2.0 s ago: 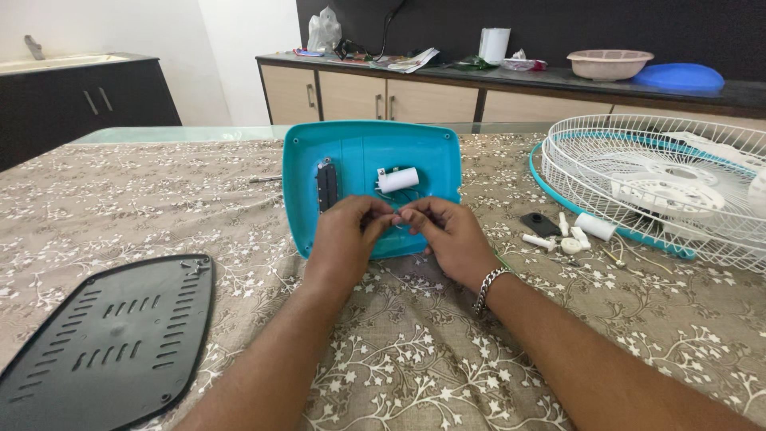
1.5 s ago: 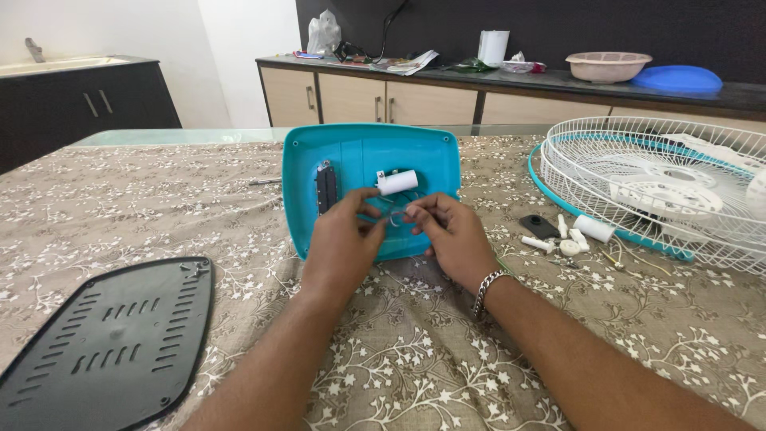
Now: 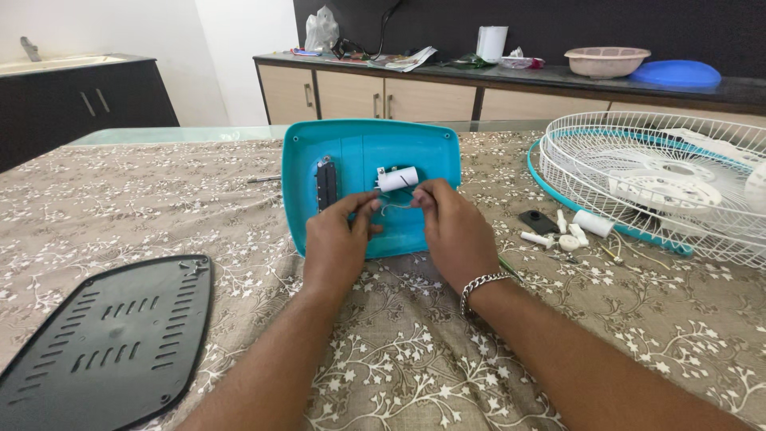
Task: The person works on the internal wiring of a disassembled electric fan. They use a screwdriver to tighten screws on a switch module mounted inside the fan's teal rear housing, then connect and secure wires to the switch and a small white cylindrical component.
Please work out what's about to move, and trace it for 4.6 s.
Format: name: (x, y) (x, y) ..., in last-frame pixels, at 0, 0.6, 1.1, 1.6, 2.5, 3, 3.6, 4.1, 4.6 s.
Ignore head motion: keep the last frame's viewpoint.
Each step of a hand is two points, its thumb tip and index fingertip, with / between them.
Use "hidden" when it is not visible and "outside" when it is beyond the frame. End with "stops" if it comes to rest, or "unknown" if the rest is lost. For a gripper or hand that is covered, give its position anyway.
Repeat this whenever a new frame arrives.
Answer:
bunch of thin fan wires: (395, 202) (388, 197) (383, 195) (383, 191) (384, 191) (385, 187) (372, 185) stops
left hand: (375, 203)/(377, 194) (367, 191)/(362, 184) (370, 195)/(367, 185) (372, 186)/(364, 168) (367, 179)/(372, 174) (364, 185)/(373, 180) (357, 187)/(352, 186) (369, 194)/(364, 190) (364, 192)/(357, 182)
right hand: (421, 194)/(422, 196) (405, 172)/(407, 170) (392, 166)/(389, 166) (387, 169)/(384, 158) (384, 171)/(399, 164) (400, 185)/(417, 163) (388, 184)/(396, 173) (382, 183)/(376, 178) (375, 184)/(371, 178)

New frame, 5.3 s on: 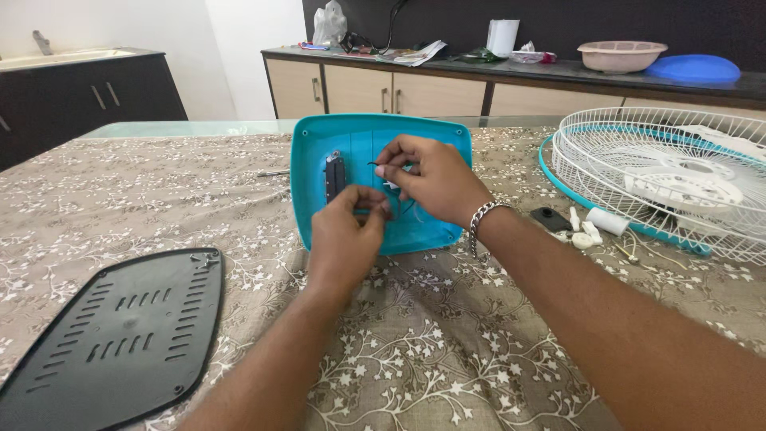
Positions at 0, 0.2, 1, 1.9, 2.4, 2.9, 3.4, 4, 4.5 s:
bunch of thin fan wires: (388, 186) (390, 188) (372, 189) (376, 189) (379, 185) (380, 187) (376, 185) stops
left hand: (381, 209)/(379, 204) (388, 196)/(387, 195) (357, 183)/(348, 173) (369, 188)/(366, 189) (374, 190)/(370, 182) (367, 195)/(369, 184) (368, 184)/(362, 170) (373, 193)/(341, 166) (363, 184)/(326, 171)
right hand: (381, 174)/(385, 166) (382, 179)/(384, 172) (378, 188)/(377, 182) (380, 175)/(384, 174) (381, 174)/(384, 171) (381, 175)/(380, 174) (377, 173)/(378, 174) (377, 185)/(378, 180) (380, 180)/(379, 173)

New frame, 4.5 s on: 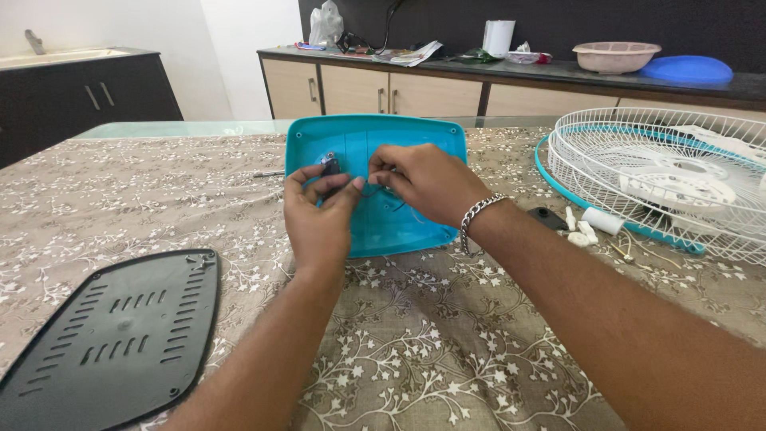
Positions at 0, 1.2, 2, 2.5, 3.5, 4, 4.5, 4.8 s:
bunch of thin fan wires: (370, 186) (388, 184) (389, 192) (383, 189) (378, 187) (384, 186) (381, 190) (378, 187)
left hand: (359, 182)/(322, 170) (370, 213)/(366, 198) (374, 209)/(376, 187) (370, 196)/(369, 190) (369, 187)/(350, 158) (377, 191)/(373, 184) (376, 190)/(376, 189) (371, 189)/(372, 179)
right hand: (377, 179)/(376, 172) (400, 133)/(405, 138) (394, 177)/(380, 171) (386, 175)/(380, 173) (378, 180)/(377, 177) (383, 174)/(384, 175) (391, 183)/(387, 182) (390, 180)/(383, 178)

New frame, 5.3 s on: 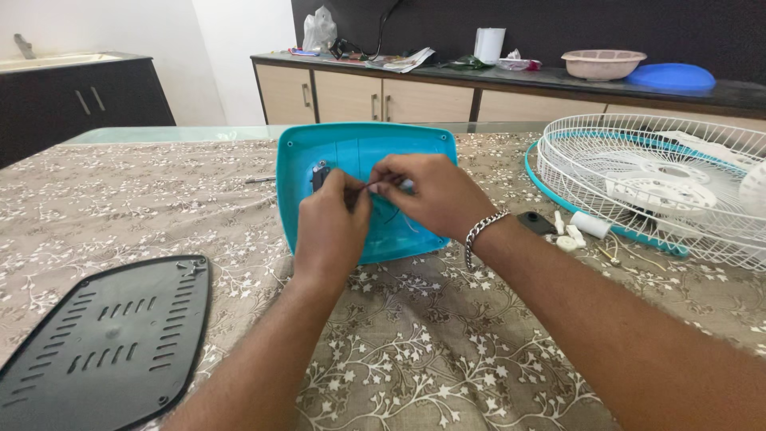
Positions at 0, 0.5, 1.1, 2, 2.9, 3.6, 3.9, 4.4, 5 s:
teal fan housing: (366, 193) (366, 193) (366, 193) (384, 191) (400, 215) (444, 205) (406, 204) (389, 207) (376, 204)
bunch of thin fan wires: (370, 189) (375, 191) (383, 192) (397, 194) (419, 207) (419, 207) (419, 207) (419, 207) (410, 215)
left hand: (367, 190)/(357, 187) (363, 188)/(350, 179) (371, 204)/(369, 194) (384, 211)/(380, 204) (302, 173)/(319, 186) (346, 182)/(369, 197) (294, 168)/(349, 171) (277, 151)/(283, 165) (407, 221)/(399, 204)
right hand: (376, 190)/(373, 177) (379, 184)/(377, 175) (391, 159)/(389, 162) (413, 148)/(409, 149) (477, 161)/(463, 197) (525, 150)/(496, 175) (492, 154)/(467, 185) (473, 160)/(491, 175) (428, 243)/(428, 221)

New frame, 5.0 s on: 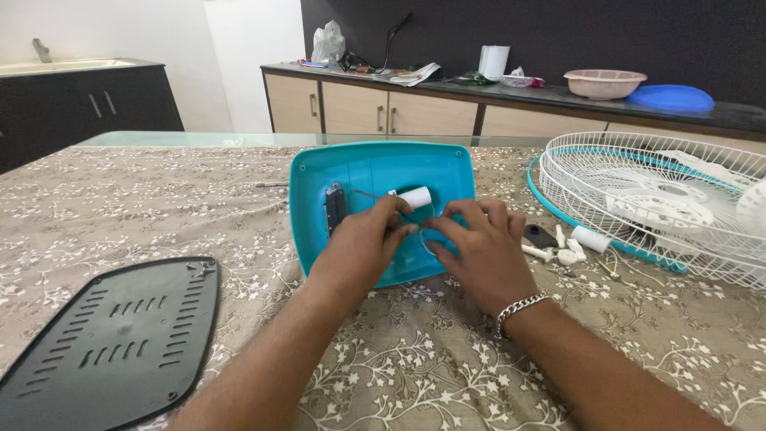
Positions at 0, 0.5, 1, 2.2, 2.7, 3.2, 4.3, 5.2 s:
teal fan housing: (382, 213) (365, 207) stops
bunch of thin fan wires: (415, 224) (400, 218) (410, 223) (406, 219) (405, 221) (406, 221) (412, 217) (397, 206)
left hand: (411, 230)/(404, 213) (385, 229)/(378, 213) (347, 112)/(352, 114) outside unknown
right hand: (431, 252)/(432, 231) (425, 242)/(419, 230) (441, 224)/(442, 218) (431, 239)/(427, 228) (425, 242)/(425, 232) (429, 232)/(430, 223) (412, 225)/(407, 217) (413, 189)/(410, 189)

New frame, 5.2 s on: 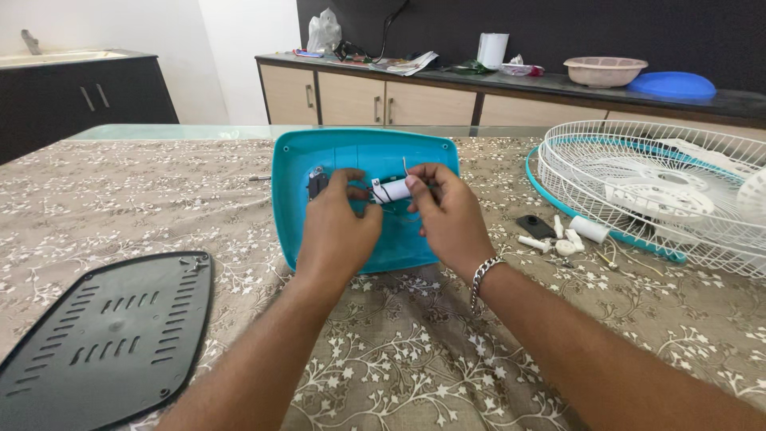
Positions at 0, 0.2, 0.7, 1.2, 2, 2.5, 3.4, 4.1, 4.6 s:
bunch of thin fan wires: (393, 198) (391, 199) (381, 202) (375, 197) (374, 193) (377, 196) (402, 214) (398, 196) (387, 195)
left hand: (371, 204)/(359, 177) (362, 203)/(356, 179) (365, 175)/(346, 170) (359, 179)/(333, 165) (359, 183)/(343, 166) (362, 186)/(344, 171) (399, 240)/(389, 220) (392, 199)/(351, 175) (384, 203)/(356, 178)
right hand: (409, 180)/(407, 180) (414, 188)/(412, 187) (384, 213)/(387, 217) (386, 211)/(377, 201) (384, 197)/(368, 190) (385, 203)/(373, 204) (431, 210)/(424, 210) (410, 178)/(408, 171) (396, 174)/(392, 168)

